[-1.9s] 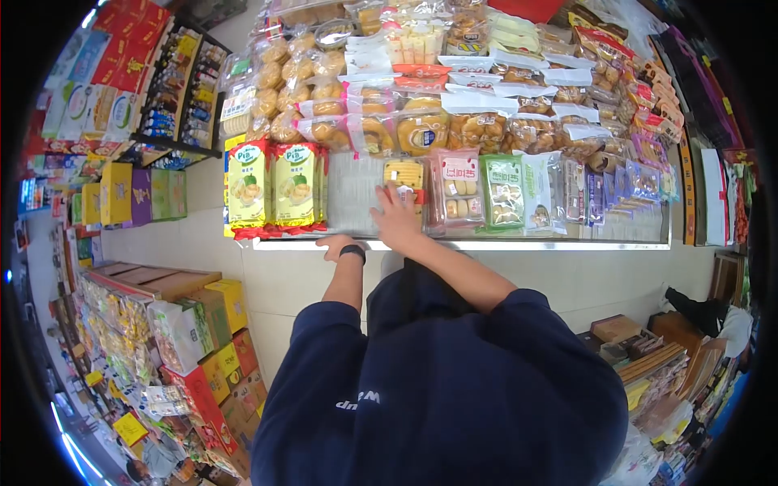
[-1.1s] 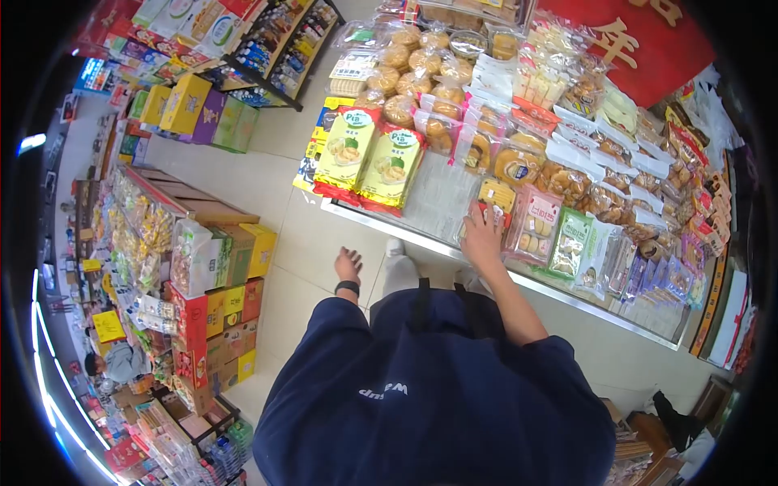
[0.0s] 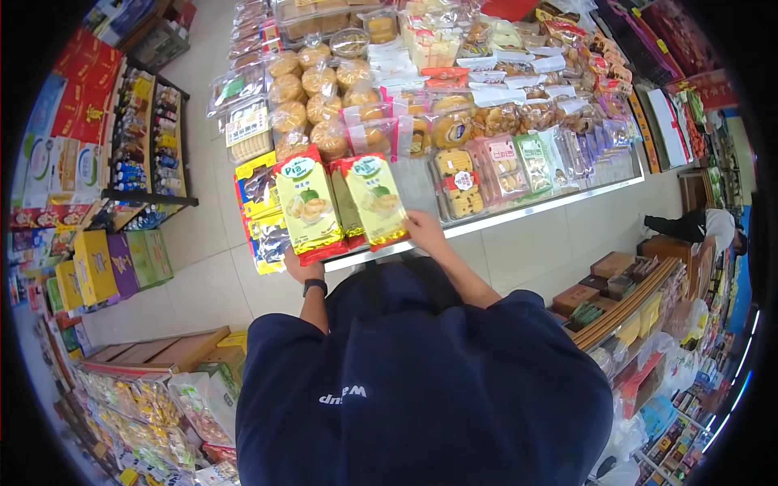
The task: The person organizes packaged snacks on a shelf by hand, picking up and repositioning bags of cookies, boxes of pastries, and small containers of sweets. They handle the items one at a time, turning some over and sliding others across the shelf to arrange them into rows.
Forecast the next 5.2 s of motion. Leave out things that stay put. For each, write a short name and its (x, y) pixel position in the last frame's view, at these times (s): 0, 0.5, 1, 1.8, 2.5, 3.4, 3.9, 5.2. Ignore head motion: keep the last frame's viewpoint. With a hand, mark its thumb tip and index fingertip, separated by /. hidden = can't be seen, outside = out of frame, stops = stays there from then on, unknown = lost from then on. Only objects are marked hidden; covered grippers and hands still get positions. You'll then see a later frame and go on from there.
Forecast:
yellow-green Pia cake pack: (377, 200) (415, 191) (417, 185) (421, 189) hidden hidden hidden hidden
yellow-green Pia cake pack: (346, 200) (346, 200) (346, 200) (356, 197) (423, 188) (421, 183) (421, 183) hidden
yellow-green Pia cake pack: (309, 205) (309, 205) (309, 205) (309, 205) (309, 205) (307, 205) (358, 196) (431, 179)
left hand: (307, 245)/(300, 247) (306, 245)/(284, 246) (311, 244)/(281, 244) (313, 243)/(285, 242) stops
right hand: (404, 221)/(403, 218) (439, 211)/(439, 211) (409, 224)/(408, 198) (376, 201)/(379, 205) (443, 194)/(449, 196) (324, 205)/(332, 203) (377, 194)/(384, 190) (329, 204)/(336, 196)

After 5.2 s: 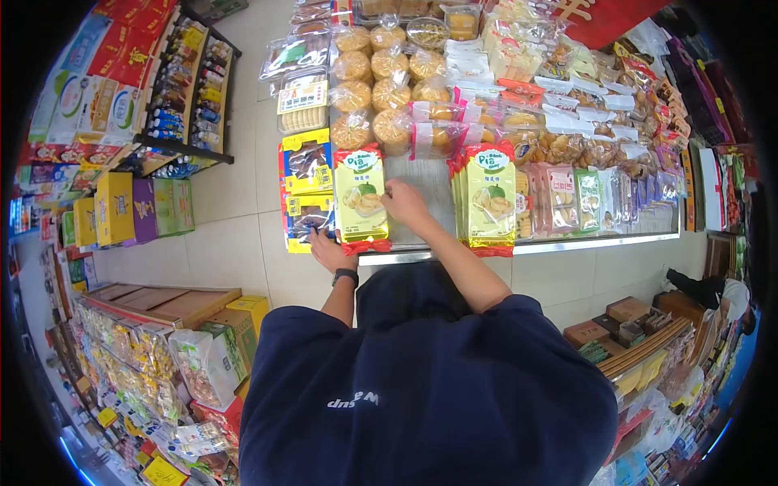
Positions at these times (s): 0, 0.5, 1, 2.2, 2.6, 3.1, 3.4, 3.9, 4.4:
yellow-green Pia cake pack: (361, 198) (406, 204) (426, 202) (434, 193) (434, 193) hidden hidden hidden hidden
yellow-green Pia cake pack: hidden (364, 200) (364, 200) (365, 198) (389, 201) (434, 202) (444, 204) stops
left hand: (338, 232)/(325, 230) (338, 231)/(325, 230) (338, 231)/(325, 230) (338, 232)/(325, 229) (337, 231)/(325, 229) (338, 231)/(326, 230) (338, 232)/(323, 229) (414, 191)/(427, 192) (414, 188)/(426, 192)
right hand: (380, 198)/(388, 191) (425, 207)/(437, 204) (432, 203)/(438, 191) (384, 202)/(390, 202) (415, 205)/(416, 202) (447, 211)/(455, 196) (466, 214)/(478, 189) (511, 204)/(509, 202) (511, 204)/(512, 211)

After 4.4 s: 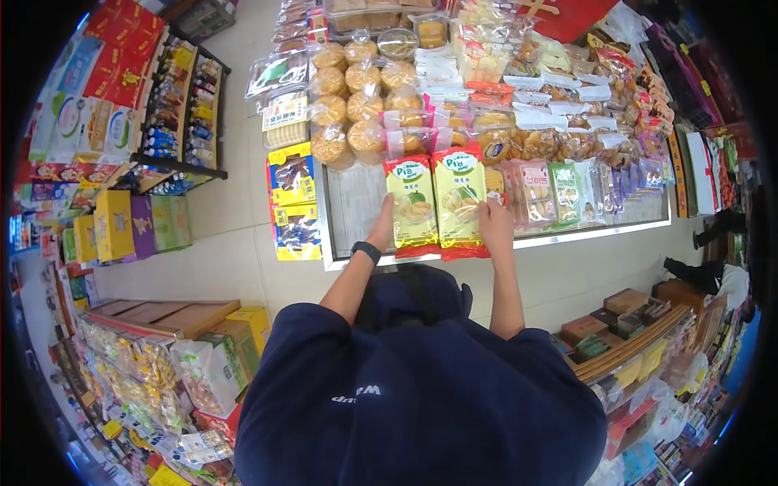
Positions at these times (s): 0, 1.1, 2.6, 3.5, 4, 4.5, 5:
yellow-green Pia cake pack: hidden (452, 200) (452, 200) (415, 201) (329, 199) (342, 207) (340, 208)
yellow-green Pia cake pack: (461, 200) (378, 207) (378, 207) (378, 207) (378, 207) (404, 206) (405, 206)
yellow-green Pia cake pack: (412, 204) (325, 206) (312, 203) (329, 210) hidden hidden hidden
left hand: (389, 194)/(403, 196) (351, 219)/(337, 200) (324, 197)/(325, 189) (334, 201)/(332, 189) (310, 194)/(329, 188) (324, 194)/(332, 188) (327, 212)/(329, 203)
right hand: (481, 201)/(483, 208) (360, 217)/(367, 210) (326, 217)/(346, 188) (401, 218)/(439, 191) (318, 230)/(344, 193) (408, 229)/(428, 210) (400, 236)/(421, 207)

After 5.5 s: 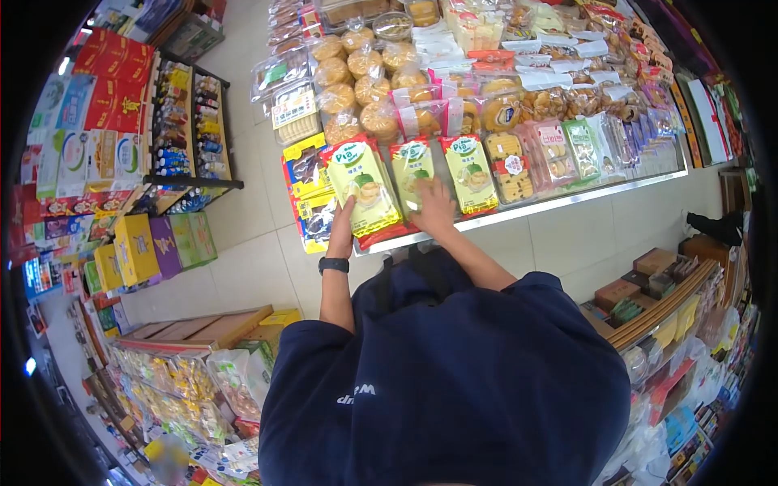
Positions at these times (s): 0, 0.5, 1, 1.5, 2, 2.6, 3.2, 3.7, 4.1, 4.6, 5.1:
yellow-green Pia cake pack: (470, 175) (469, 172) (465, 173) (405, 181) stops
clear box of yellow cookies with red label: (511, 166) (511, 166) (511, 166) (511, 166) (511, 166) (511, 166) (507, 165) (472, 173) (440, 179) stops
clear box of orange cookies with red label: hidden hidden hidden hidden hidden hidden hidden (505, 168) (505, 168) (504, 165) (466, 170)
left hand: (351, 198)/(353, 191) (350, 199)/(353, 193) (341, 204)/(356, 197) (337, 206)/(356, 198) (334, 204)/(353, 196) (347, 202)/(340, 189) (342, 205)/(339, 197) (415, 216)/(384, 213) (358, 259)/(360, 263) (362, 246)/(373, 243) (362, 247)/(375, 248)
right hand: (413, 217)/(421, 180) (451, 195)/(472, 168) (455, 193)/(482, 165) (400, 205)/(421, 173) (415, 187)/(419, 182) (418, 191)/(432, 180) (504, 187)/(526, 167) (483, 199)/(502, 167) (449, 205)/(459, 174) (492, 183)/(511, 154) (455, 187)/(474, 148)

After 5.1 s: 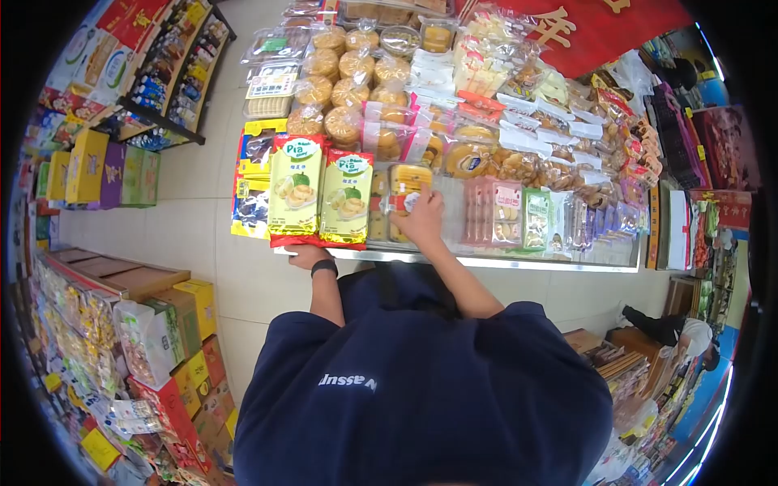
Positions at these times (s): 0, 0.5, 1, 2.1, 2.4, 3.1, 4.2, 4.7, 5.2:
clear box of orange cookies with red label: (410, 203) (394, 206) stops
pink pastry packet: (506, 214) (506, 214) (506, 214) (394, 203) (396, 203) (416, 199) (426, 210) (427, 209) (433, 210)
right hand: (392, 216)/(425, 185) (392, 208)/(417, 185) (417, 204)/(434, 192) (378, 209)/(412, 174) (388, 210)/(420, 175) (432, 198)/(434, 200) (443, 217)/(446, 217) (439, 218)/(441, 218) (450, 219)/(452, 219)

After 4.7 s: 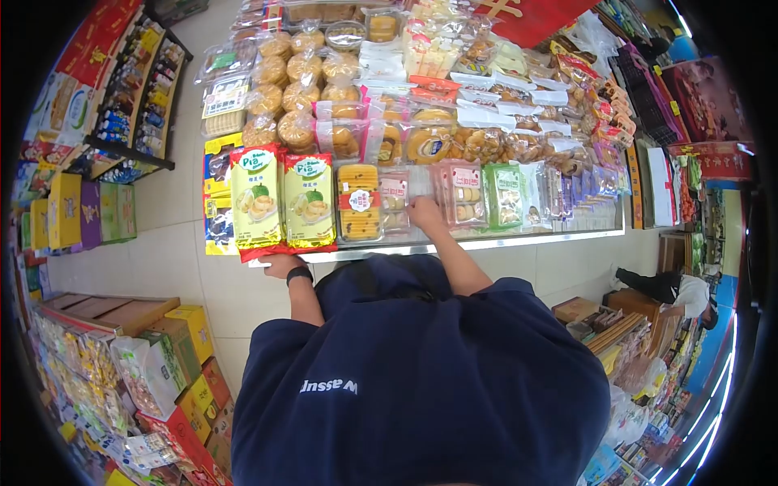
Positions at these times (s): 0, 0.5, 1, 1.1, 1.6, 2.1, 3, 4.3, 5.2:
pink pastry packet: (466, 194) (466, 194) (465, 192) (462, 191) (401, 201) (398, 203) (399, 202) hidden hidden
pink pastry packet: hidden hidden hidden hidden (457, 196) (457, 196) (452, 190) (400, 201) hidden
pink pastry packet: hidden hidden hidden hidden hidden hidden hidden (450, 192) (401, 197)
right hand: (407, 208)/(411, 208) (419, 207)/(422, 207) (450, 195)/(479, 175) (448, 195)/(478, 174) (387, 212)/(419, 181) (392, 208)/(410, 188) (436, 193)/(471, 174) (436, 199)/(471, 182) (395, 221)/(425, 189)

